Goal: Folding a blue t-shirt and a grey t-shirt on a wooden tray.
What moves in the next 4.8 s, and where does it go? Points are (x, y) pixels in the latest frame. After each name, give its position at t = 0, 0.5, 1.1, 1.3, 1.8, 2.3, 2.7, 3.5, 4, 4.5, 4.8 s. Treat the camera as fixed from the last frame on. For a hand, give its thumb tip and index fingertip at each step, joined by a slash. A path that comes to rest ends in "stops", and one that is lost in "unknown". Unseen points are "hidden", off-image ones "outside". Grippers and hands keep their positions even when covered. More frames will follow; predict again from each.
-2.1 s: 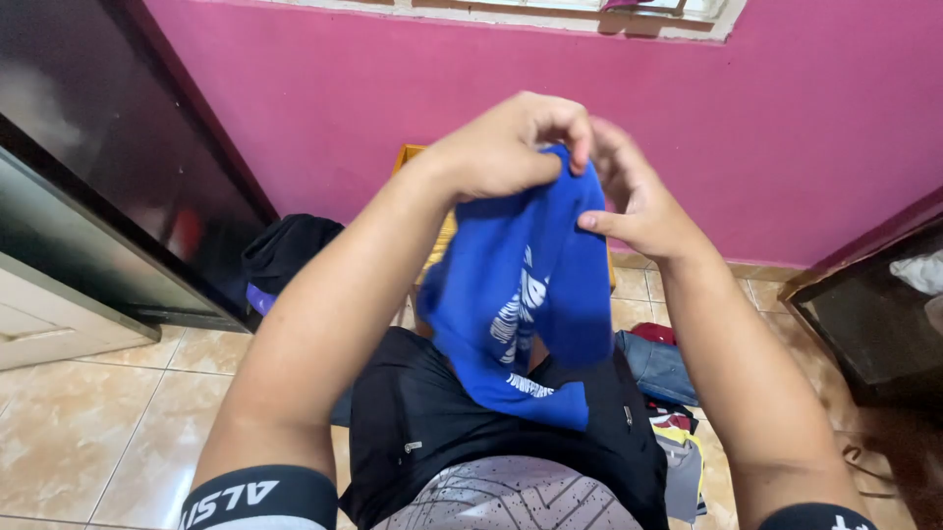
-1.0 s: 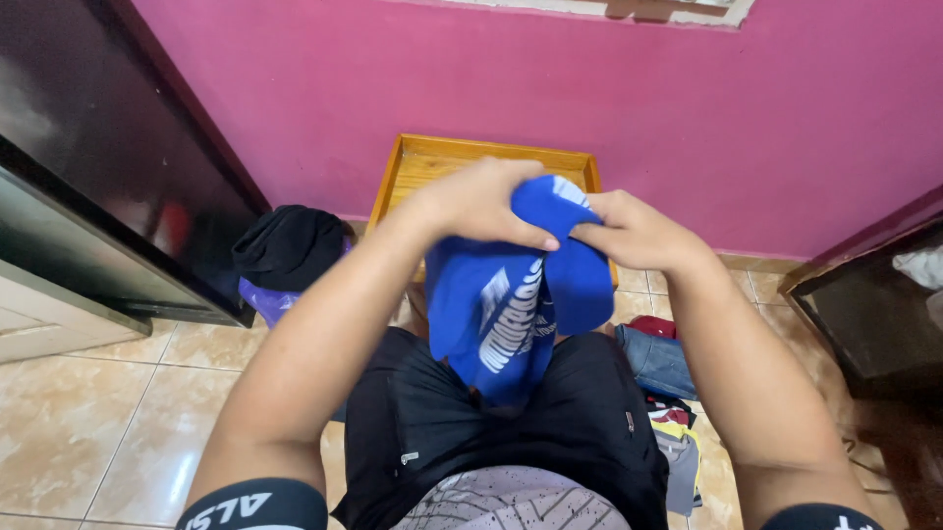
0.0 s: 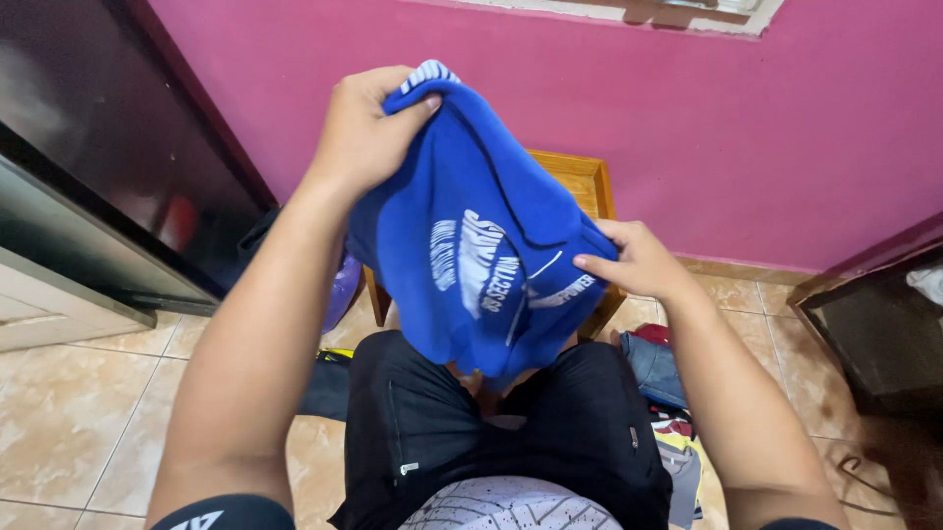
blue t-shirt with white print: (479, 250) (430, 290) (493, 219) (502, 216) (500, 239) (496, 237) (497, 243) (497, 245) (499, 250) stops
left hand: (432, 98)/(441, 104) (196, 196)/(189, 186) (328, 34)/outside (385, 83)/(358, 55) (394, 298)/(368, 282) (389, 283)/(360, 272) (381, 257)/(363, 263) (377, 263)/(368, 267) (377, 275)/(364, 275) (377, 289)/(359, 286) (379, 312)/(358, 307)
right hand: (573, 262)/(562, 243) (691, 362)/(700, 371) (758, 171)/(768, 151) (686, 170)/(709, 157) (630, 287)/(617, 303) (621, 280)/(619, 281) (599, 284)/(613, 286) (604, 292)/(610, 299) (607, 298)/(613, 305) (600, 304)/(617, 312) (610, 319)/(630, 312)

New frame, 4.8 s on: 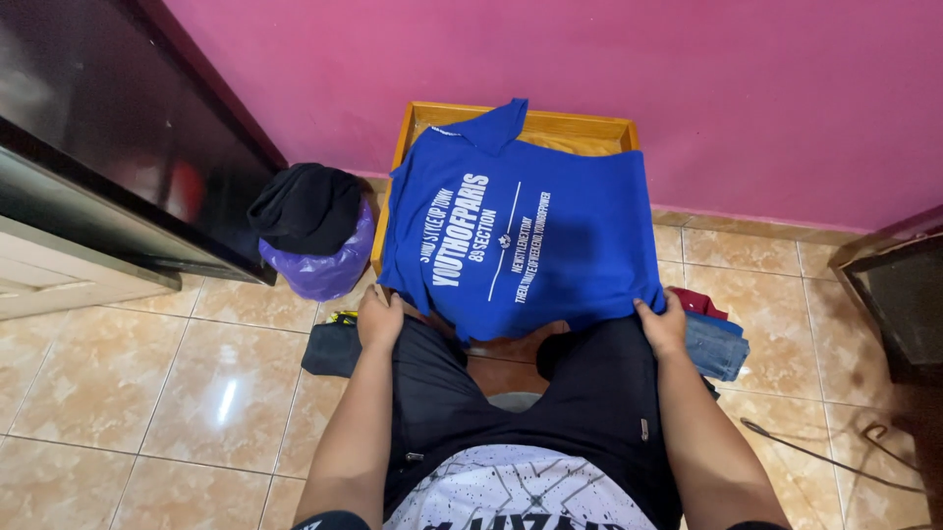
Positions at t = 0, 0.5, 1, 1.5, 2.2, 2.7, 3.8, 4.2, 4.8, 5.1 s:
left hand: (394, 293)/(372, 286) (412, 290)/(395, 291) (411, 275)/(406, 292) (406, 278)/(407, 283) (368, 246)/(354, 238) (462, 266)/(454, 244) (463, 264)/(455, 240) (437, 228)/(420, 210) (443, 241)/(419, 220) (435, 241)/(413, 215)
right hand: (636, 298)/(658, 289) (701, 283)/(715, 269) (711, 225)/(713, 209) (663, 296)/(649, 292) (749, 287)/(750, 282) (584, 227)/(582, 216) (502, 154)/(498, 152) (505, 75)/(506, 68) (600, 195)/(602, 179) (621, 185)/(629, 161)

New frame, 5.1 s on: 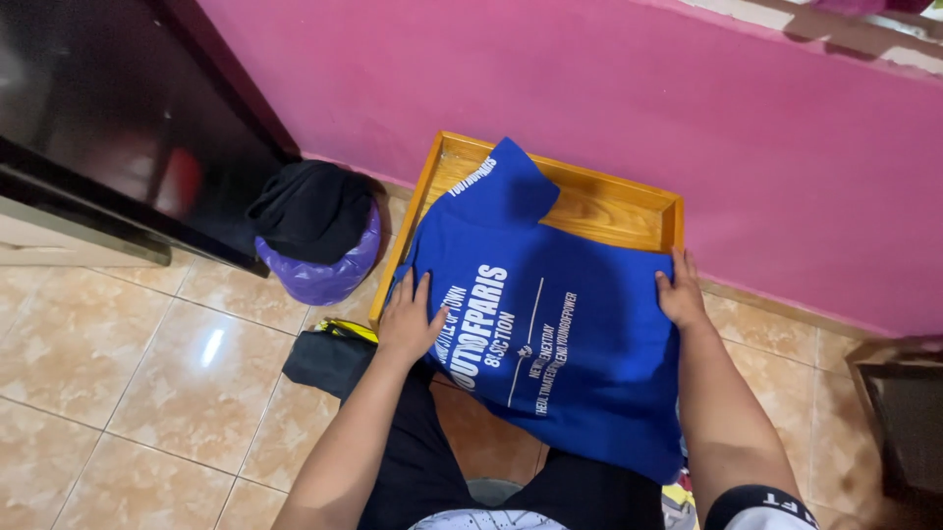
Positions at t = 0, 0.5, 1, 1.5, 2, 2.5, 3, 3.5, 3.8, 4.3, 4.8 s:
blue t-shirt with white print: (545, 324) (544, 325) (541, 322) (551, 313) (549, 314) (549, 312) (549, 355) (544, 366) (546, 374) (546, 379) (547, 368)
left hand: (445, 310)/(425, 274) (442, 309)/(432, 279) (473, 315)/(441, 282) (499, 213)/(471, 183) (504, 181)/(489, 183) (493, 172)/(488, 172) (455, 229)/(459, 217) (409, 362)/(415, 356) (394, 373)/(409, 363) (428, 294)/(438, 275) (437, 273)/(436, 265)
right hand: (659, 272)/(673, 246) (678, 261)/(678, 257) (667, 260)/(667, 267) (672, 258)/(673, 271) (674, 258)/(682, 268) (677, 270)/(694, 275) (723, 345)/(727, 329) (697, 416)/(708, 412) (713, 430)/(727, 437) (698, 367)/(705, 349) (695, 369)/(689, 361)

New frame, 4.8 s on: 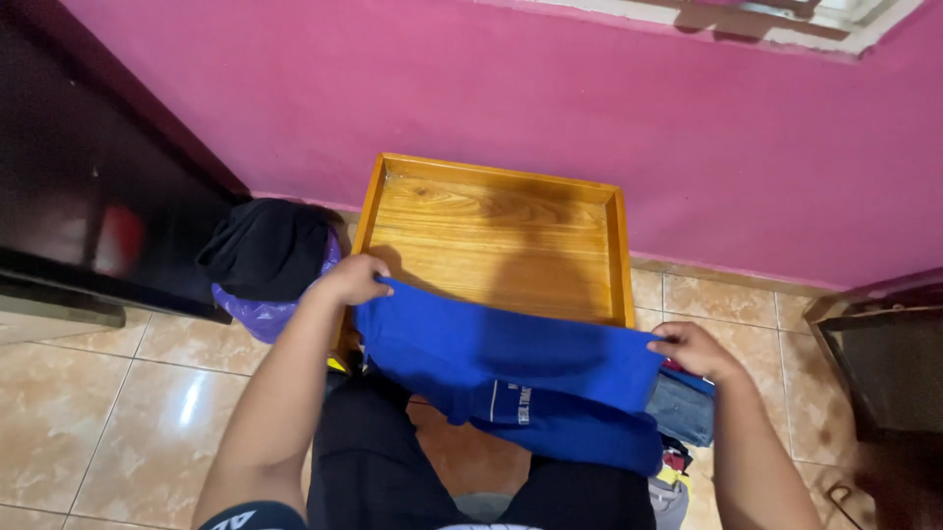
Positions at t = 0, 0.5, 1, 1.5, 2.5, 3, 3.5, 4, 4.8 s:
blue t-shirt with white print: (510, 368) (503, 304) (496, 309) stops
left hand: (391, 291)/(389, 283) (402, 186)/(391, 166) (438, 296)/(421, 262) (408, 396)/(406, 357) (391, 413)/(391, 395) (394, 409)/(392, 391) (392, 410)/(390, 392) (390, 373)/(373, 364) (418, 393)/(403, 375)
right hand: (651, 347)/(645, 340) (656, 226)/(665, 204) (597, 302)/(604, 273) (473, 358)/(469, 326) (521, 234)/(527, 227) (535, 234)/(538, 230) (501, 297)/(515, 270) (654, 364)/(672, 356) (637, 376)/(639, 368)

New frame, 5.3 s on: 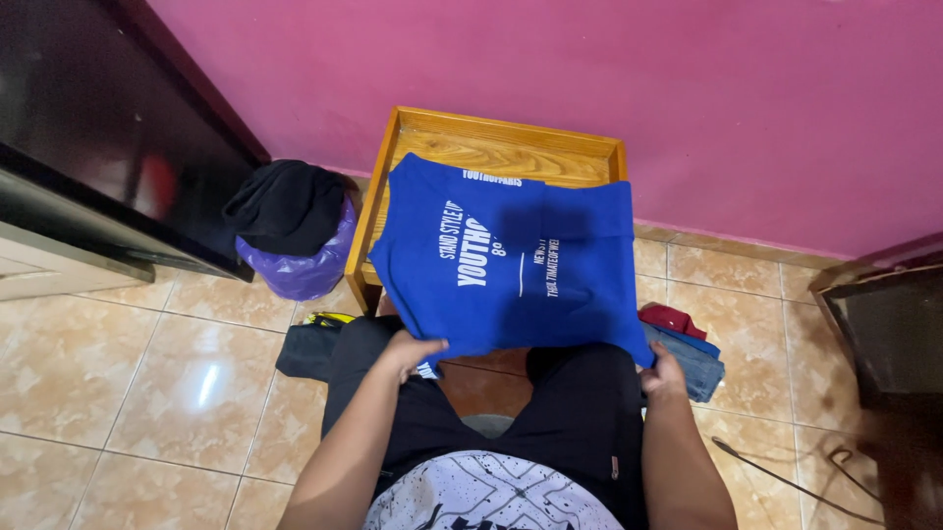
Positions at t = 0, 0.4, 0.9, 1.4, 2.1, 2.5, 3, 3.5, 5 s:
blue t-shirt with white print: (510, 265) (505, 268) (512, 270) (512, 266) (515, 235) (523, 234) (510, 224) stops
left hand: (453, 343)/(429, 336) (425, 324)/(421, 320) (439, 379)/(455, 366) (460, 382)/(462, 374) (434, 200)/(431, 205) (413, 198)/(416, 203) (465, 223)/(458, 213) (440, 275)/(442, 251) (408, 259)/(409, 227)
right hand: (651, 336)/(654, 333) (688, 332)/(689, 331) (708, 343)/(712, 340) (706, 326)/(698, 318) (727, 236)/(710, 237) (707, 229)/(700, 231) (648, 227)/(665, 213) (548, 235)/(556, 213) (543, 260)/(529, 243)

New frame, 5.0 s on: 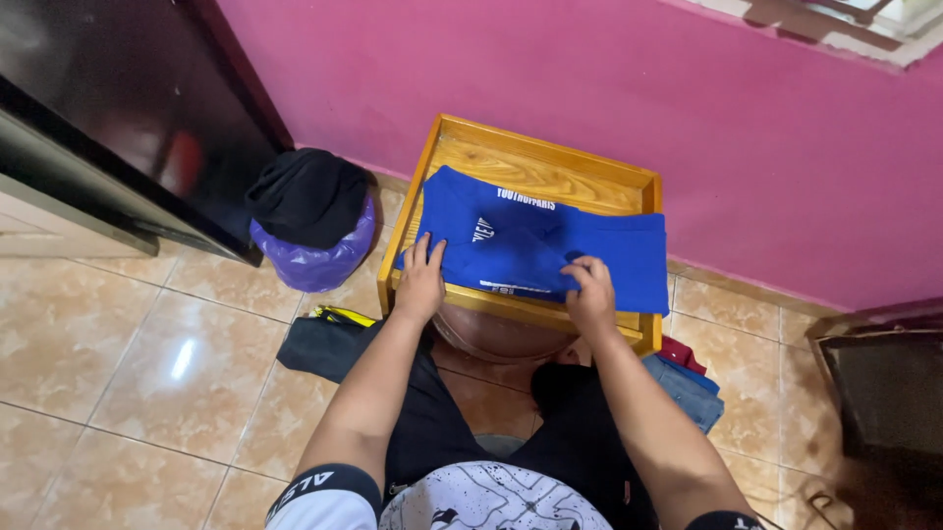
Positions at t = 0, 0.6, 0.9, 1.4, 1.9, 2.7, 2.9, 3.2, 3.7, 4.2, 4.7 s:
blue t-shirt with white print: (542, 247) (544, 250) (542, 248) (543, 248) (543, 248) (537, 252) (552, 246) (531, 228) (512, 246) stops
left hand: (438, 274)/(443, 242) (433, 273)/(442, 251) (436, 274)/(440, 252) (421, 282)/(424, 272) (419, 265)/(423, 266) (545, 297)/(539, 267) (546, 293)/(538, 264) (514, 241)/(517, 240) (495, 223)/(467, 221) (501, 212)/(479, 208) (452, 226)/(438, 224)
right hand: (573, 291)/(562, 273) (585, 274)/(575, 261) (578, 294)/(568, 283) (600, 308)/(597, 286) (675, 315)/(668, 318) (683, 295)/(690, 285) (743, 260)/(765, 245) (571, 244)/(570, 219) (532, 358)/(523, 341) (543, 357)/(536, 347) (546, 347)/(541, 333)

